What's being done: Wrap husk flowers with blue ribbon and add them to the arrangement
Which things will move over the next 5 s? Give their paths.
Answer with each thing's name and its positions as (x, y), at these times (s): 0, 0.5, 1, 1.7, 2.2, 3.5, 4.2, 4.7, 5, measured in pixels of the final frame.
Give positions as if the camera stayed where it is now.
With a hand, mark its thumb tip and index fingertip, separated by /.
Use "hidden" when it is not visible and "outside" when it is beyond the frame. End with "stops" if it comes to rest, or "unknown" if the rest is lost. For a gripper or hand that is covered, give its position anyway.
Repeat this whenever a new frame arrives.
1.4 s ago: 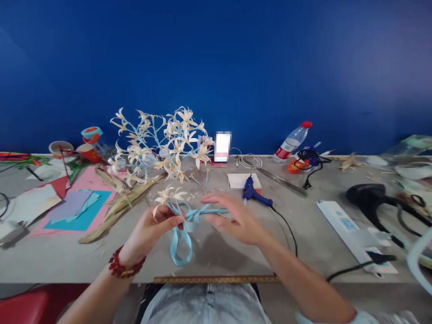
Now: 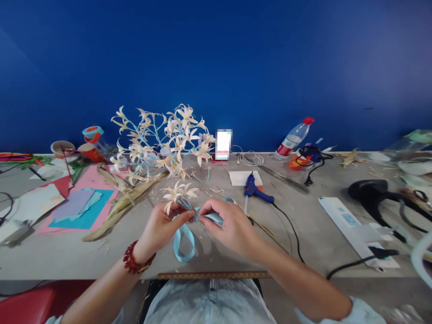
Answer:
small sprig of cream husk flowers: (180, 196) (181, 195) (184, 193) (184, 195) (184, 189) (181, 184) (183, 189) (181, 185) (182, 189)
light blue ribbon: (185, 234) (185, 233) (187, 236) (187, 238) (186, 241) (184, 244) (186, 242) stops
left hand: (194, 213)/(195, 216) (193, 215)/(196, 215) (195, 214)/(197, 217) (193, 221)/(196, 224) (192, 218)/(196, 220) (197, 210)/(198, 205) (196, 216)/(197, 219) (197, 207)/(196, 203) (196, 210)/(199, 208)
right hand: (203, 219)/(202, 219) (203, 216)/(205, 211) (200, 219)/(201, 216) (200, 229)/(201, 227) (199, 225)/(201, 223) (201, 213)/(200, 216) (201, 224)/(201, 224) (200, 213)/(202, 216) (202, 214)/(203, 217)

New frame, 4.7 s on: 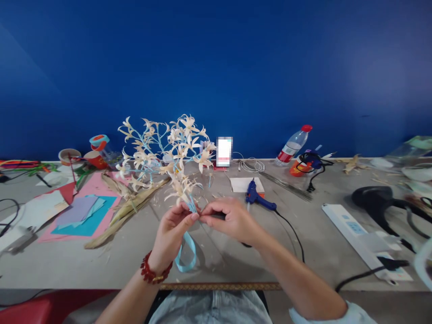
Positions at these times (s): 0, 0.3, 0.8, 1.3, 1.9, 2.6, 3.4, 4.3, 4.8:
small sprig of cream husk flowers: (184, 192) (185, 195) (186, 199) (182, 195) (179, 196) (183, 195) (181, 206) (181, 202) (186, 204)
light blue ribbon: (187, 247) (186, 247) (189, 252) (188, 250) (187, 249) (189, 252) (186, 250) (196, 238) (193, 243)
left hand: (199, 213)/(198, 210) (198, 216)/(200, 214) (198, 219)/(199, 222) (197, 217)/(194, 213) (196, 218)/(197, 215) (196, 220)/(199, 224) (197, 223)/(198, 221) (196, 219)/(194, 220) (197, 221)/(194, 221)
right hand: (202, 219)/(203, 223) (204, 221)/(205, 223) (201, 230)/(201, 228) (202, 220)/(203, 225) (204, 224)/(204, 227) (201, 232)/(205, 229) (203, 226)/(201, 227) (206, 252)/(206, 256) (212, 247)/(208, 239)

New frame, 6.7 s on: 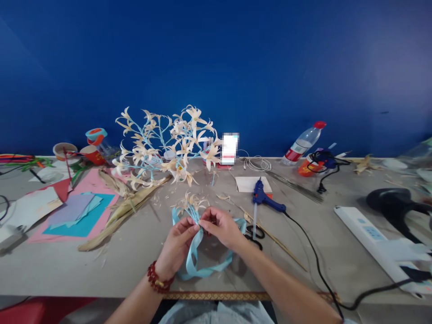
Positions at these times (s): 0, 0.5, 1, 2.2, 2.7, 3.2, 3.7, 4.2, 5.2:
blue hot glue gun: (263, 196) (263, 196) (263, 196) (263, 196) (263, 196) (263, 196) (263, 196) (262, 196) (269, 213)
right hand: (199, 222)/(203, 223) (199, 223)/(203, 223) (198, 223)/(207, 224) (203, 225)/(205, 227) (203, 227)/(205, 228) (201, 229)/(206, 227) (203, 229)/(202, 223) (267, 204)/(262, 195) (261, 218)/(255, 220)

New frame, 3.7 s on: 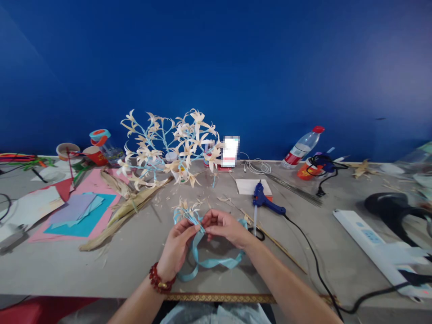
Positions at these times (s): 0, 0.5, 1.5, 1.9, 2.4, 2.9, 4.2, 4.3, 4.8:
blue hot glue gun: (263, 200) (263, 198) (269, 215) (238, 245) (235, 246) (234, 245) (236, 250) stops
right hand: (205, 229)/(204, 223) (267, 206)/(262, 197) (262, 219)/(256, 222) (235, 251)/(241, 255) (232, 254)/(237, 253) (231, 253)/(240, 255) (233, 259)/(243, 257) (233, 259)/(243, 258) (237, 259)/(243, 257)

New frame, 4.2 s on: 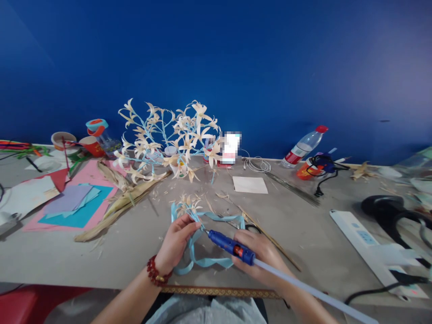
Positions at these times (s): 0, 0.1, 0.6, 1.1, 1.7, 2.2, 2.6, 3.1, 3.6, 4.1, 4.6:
light blue ribbon: (193, 251) (193, 251) (193, 250) (194, 250) (193, 249) (192, 250) (190, 254) (189, 258) (195, 250) (192, 250) (202, 250)
blue hot glue gun: (234, 247) (234, 247) (233, 248) (234, 250) (256, 195) (257, 200) stops
right hand: (230, 255)/(240, 254) (230, 255)/(240, 254) (233, 256)/(239, 253) (234, 256)/(240, 254) (264, 202)/(263, 194) (202, 242)/(199, 241) (192, 236)/(188, 240) (190, 239)/(188, 244) (200, 238)/(200, 242) (197, 239)/(195, 240) (207, 245)/(197, 246)

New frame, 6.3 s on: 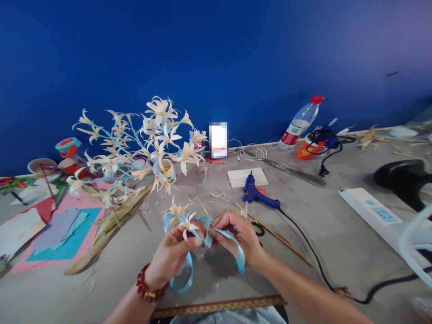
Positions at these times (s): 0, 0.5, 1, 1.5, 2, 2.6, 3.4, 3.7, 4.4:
small sprig of cream husk flowers: (182, 219) (179, 226) (181, 224) (157, 221) (128, 229) (170, 228) (166, 240) (165, 242) (171, 246)
light blue ribbon: (209, 238) (210, 240) (212, 239) (197, 242) (179, 252) (206, 241) (205, 258) (205, 263) (218, 265)
left hand: (203, 237)/(203, 237) (205, 244)/(204, 244) (206, 239)/(204, 242) (183, 242)/(183, 244) (163, 241)/(163, 240) (195, 240)/(191, 241) (195, 247)/(188, 243) (194, 248)/(189, 240) (199, 261)/(200, 260)
right hand: (212, 234)/(218, 235) (206, 241)/(216, 237) (207, 240)/(207, 242) (224, 214)/(210, 225) (219, 225)/(212, 223) (212, 256)/(198, 254) (216, 267)/(204, 273) (214, 264)/(206, 274) (216, 251)/(219, 254)

